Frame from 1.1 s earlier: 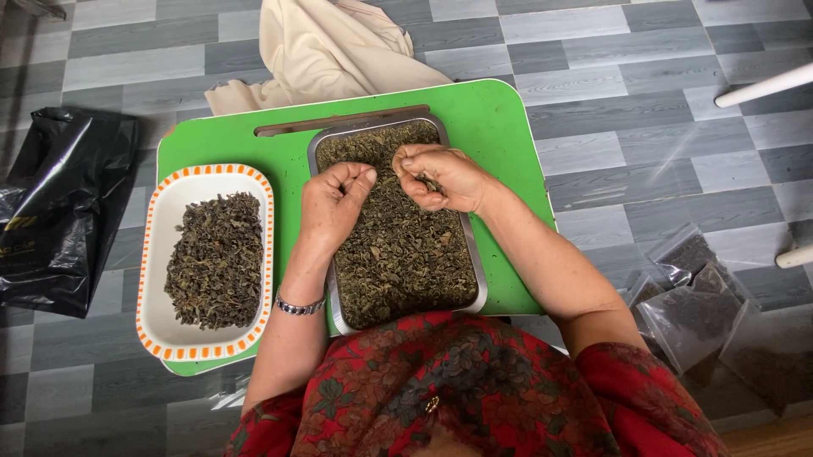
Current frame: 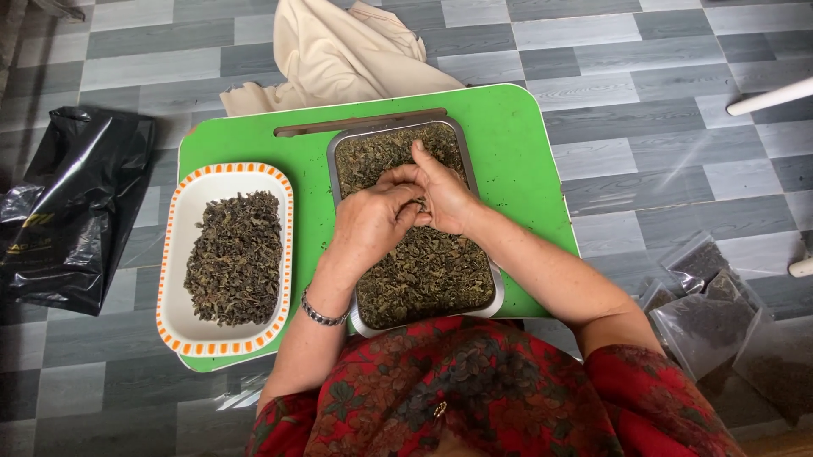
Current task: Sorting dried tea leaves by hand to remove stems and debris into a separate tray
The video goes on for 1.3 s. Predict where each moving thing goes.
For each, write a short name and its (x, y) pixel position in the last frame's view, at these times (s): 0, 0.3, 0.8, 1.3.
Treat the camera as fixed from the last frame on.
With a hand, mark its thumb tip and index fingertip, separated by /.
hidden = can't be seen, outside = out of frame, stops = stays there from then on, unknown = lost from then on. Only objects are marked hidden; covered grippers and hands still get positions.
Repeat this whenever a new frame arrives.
handful of dried tea leaves: (420, 203) (419, 201) (427, 165) (249, 193)
left hand: (416, 205)/(420, 197) (410, 194)/(418, 190) (385, 193)/(387, 179) (145, 214)/(175, 183)
right hand: (422, 142)/(384, 179) (424, 137)/(389, 179) (436, 111)/(401, 141) (229, 117)/(203, 169)

